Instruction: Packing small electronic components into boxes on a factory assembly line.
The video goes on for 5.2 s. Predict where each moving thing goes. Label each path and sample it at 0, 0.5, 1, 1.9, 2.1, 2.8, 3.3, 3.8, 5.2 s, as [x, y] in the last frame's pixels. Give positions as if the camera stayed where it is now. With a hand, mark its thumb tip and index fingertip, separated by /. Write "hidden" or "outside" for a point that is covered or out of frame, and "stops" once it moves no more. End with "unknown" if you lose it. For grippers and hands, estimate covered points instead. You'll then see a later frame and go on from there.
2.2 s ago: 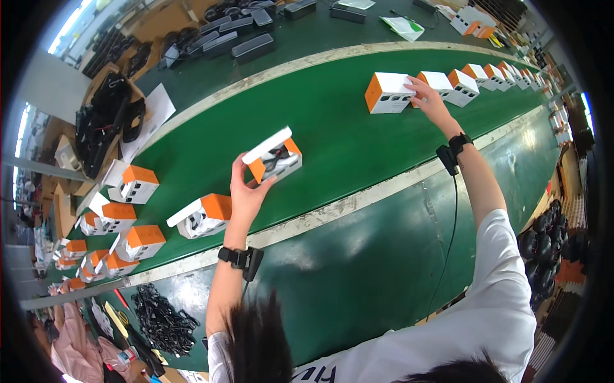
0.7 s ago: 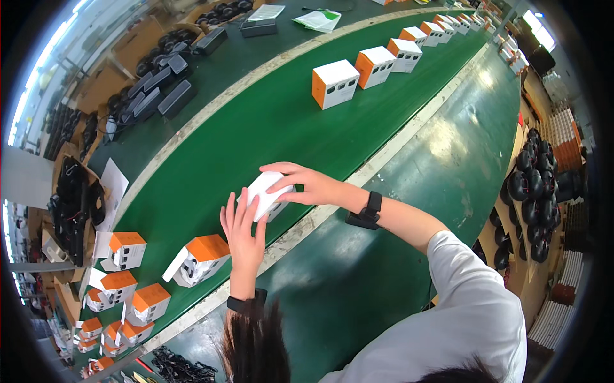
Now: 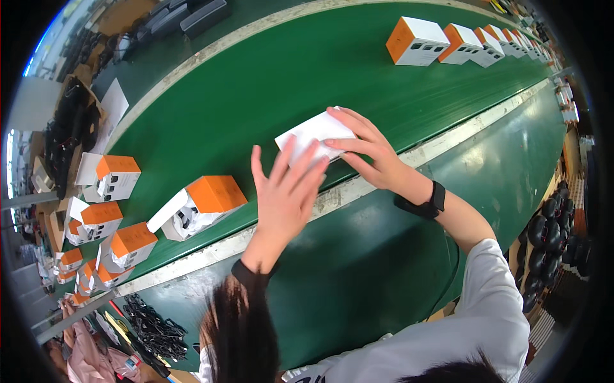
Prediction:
white and orange product box: [315, 139] [328, 140] [345, 132] [393, 73] stops
white and orange product box: [201, 207] [201, 207] [201, 207] [261, 168] [262, 167] [266, 171] [265, 175] [268, 180] [154, 228]
left hand: [315, 178]/[321, 157] [317, 177]/[319, 163] [338, 170]/[343, 153] [239, 210]/[229, 200] [234, 206]/[209, 190] [246, 208]/[237, 188] [244, 211]/[241, 192] [267, 214]/[265, 199] [152, 246]/[127, 232]
right hand: [342, 156]/[326, 143] [354, 161]/[339, 142] [362, 153]/[354, 125] [266, 189]/[252, 171] [266, 187]/[252, 165] [277, 190]/[260, 177] [280, 193]/[262, 184] [287, 202]/[268, 190] [158, 224]/[152, 205]

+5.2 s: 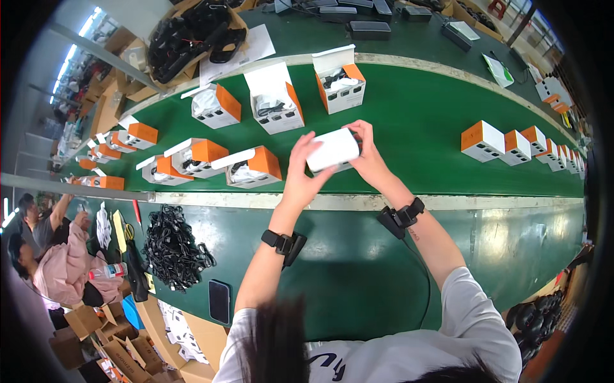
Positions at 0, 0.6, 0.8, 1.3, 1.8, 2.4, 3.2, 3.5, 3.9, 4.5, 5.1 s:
white and orange product box: [333, 151] [347, 152] [353, 154] [387, 151] [464, 133] [495, 135] stops
white and orange product box: [340, 84] [340, 84] [340, 84] [340, 84] [356, 84] [395, 165] [400, 165] [398, 168] [398, 166] [452, 116] [456, 115]
white and orange product box: [276, 105] [276, 105] [276, 105] [276, 105] [276, 105] [276, 105] [276, 105] [276, 105] [276, 105] [310, 95] [333, 110]
left hand: [327, 163]/[312, 138] [344, 168]/[344, 150] [348, 172]/[350, 156] [341, 153]/[338, 136] [357, 105]/[335, 78] [374, 181]/[370, 150] [380, 179]/[377, 158] [378, 182]/[386, 169] [382, 187]/[389, 174] [310, 91]/[271, 78] [307, 110]/[308, 111]
right hand: [343, 150]/[345, 133] [368, 157]/[361, 143] [370, 163]/[364, 147] [404, 166]/[405, 141] [482, 149]/[482, 129] [405, 174]/[411, 157] [408, 183]/[406, 165] [411, 186]/[404, 168] [406, 192]/[404, 169] [469, 132]/[466, 111] [347, 117]/[361, 98]

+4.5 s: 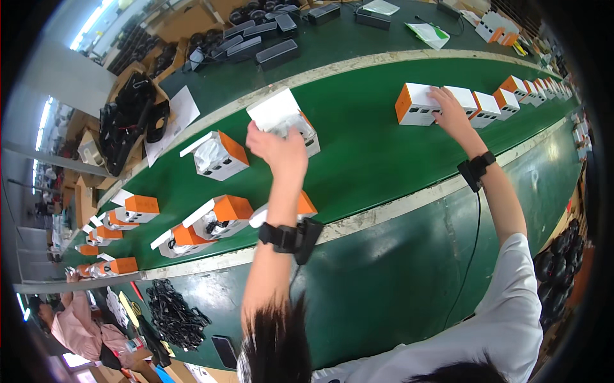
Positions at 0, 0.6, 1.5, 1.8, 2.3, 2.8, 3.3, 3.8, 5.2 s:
white and orange product box: [291, 131] [314, 138] [348, 155] [346, 157] [354, 160] [354, 160] [353, 160] [353, 157] [369, 129]
left hand: [290, 128]/[250, 125] [292, 146]/[292, 146] [347, 171]/[316, 132] [345, 168]/[316, 130] [348, 175]/[340, 149] [349, 169]/[345, 150] [355, 183]/[348, 152] [352, 187]/[350, 157] [278, 217]/[253, 206]
right hand: [437, 112]/[429, 95] [331, 141]/[337, 120] [356, 163]/[363, 115] [353, 155]/[350, 123] [365, 166]/[354, 147] [367, 165]/[362, 149] [371, 169]/[365, 152] [365, 173]/[360, 158] [306, 207]/[304, 192]

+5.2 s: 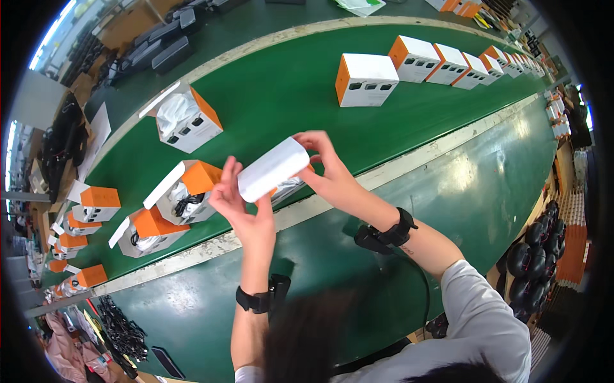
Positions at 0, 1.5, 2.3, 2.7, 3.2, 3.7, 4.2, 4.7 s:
white and orange product box: [275, 172] [297, 167] [375, 78] stops
white and orange product box: [187, 193] [187, 193] [186, 192] [183, 191] [189, 180] [177, 187] [179, 188] [188, 194]
left hand: [263, 184]/[231, 173] [289, 197]/[292, 187] [207, 221]/[191, 203] [212, 202]/[198, 192] [225, 189]/[214, 184] [216, 193]/[210, 190] [218, 201]/[207, 187] [231, 210]/[213, 183]
right hand: [296, 168]/[293, 150] [316, 184]/[301, 161] [223, 195]/[212, 177] [223, 198]/[213, 177] [246, 175]/[216, 160] [233, 175]/[211, 163] [233, 186]/[224, 143] [252, 189]/[228, 160]

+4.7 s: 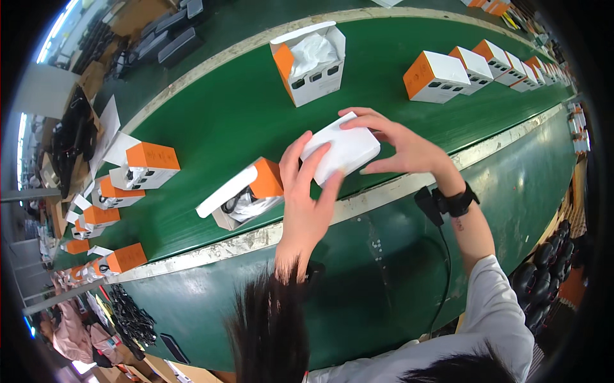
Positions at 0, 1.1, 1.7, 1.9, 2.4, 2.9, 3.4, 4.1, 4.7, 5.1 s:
white and orange product box: [340, 149] [401, 86] [420, 78] [442, 80] [494, 68] stops
white and orange product box: [310, 65] [310, 65] [333, 65] [337, 72] [369, 94] [377, 98] [389, 94] [412, 92] [418, 89] [428, 86]
left hand: [340, 178]/[327, 148] [307, 141]/[302, 115] [318, 75]/[307, 46] [323, 79]/[316, 49] [351, 96]/[349, 67] [367, 96]/[352, 84] [368, 100]/[355, 77] [391, 101]/[383, 77] [412, 94]/[394, 73] [416, 89]/[399, 71]
right hand: [366, 158]/[347, 126] [419, 98]/[412, 70] [408, 101]/[416, 71] [410, 93]/[418, 69] [381, 99]/[375, 86] [390, 112]/[393, 94] [412, 92]/[408, 76] [419, 100]/[419, 87] [431, 109]/[429, 96] [440, 104]/[439, 93]

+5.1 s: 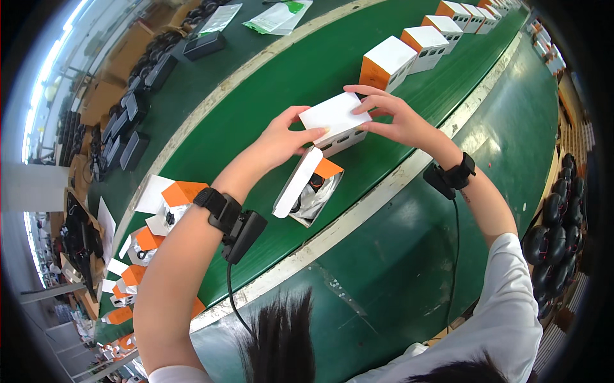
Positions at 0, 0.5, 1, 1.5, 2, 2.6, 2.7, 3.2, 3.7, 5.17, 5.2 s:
white and orange product box: [336, 124] [346, 107] [360, 91] stops
white and orange product box: [311, 187] [311, 187] [335, 163] [307, 194] [292, 205] [303, 214] [309, 208] [335, 182] [334, 182] [394, 107] [395, 101]
left hand: [327, 129]/[313, 111] [331, 121]/[299, 114] [322, 185]/[312, 156] [296, 198]/[274, 181] [278, 231]/[251, 222] [302, 233]/[265, 230] [305, 229]/[270, 223] [365, 215]/[364, 188] [341, 225]/[326, 204] [284, 183]/[252, 167] [272, 179]/[237, 165]
right hand: [365, 127]/[359, 117] [366, 114]/[364, 96] [383, 119]/[379, 107] [338, 210]/[335, 191] [312, 194]/[310, 176] [327, 219]/[313, 200] [332, 212]/[319, 195] [378, 154]/[361, 143] [369, 183]/[360, 173] [406, 118]/[401, 91] [410, 110]/[405, 84]

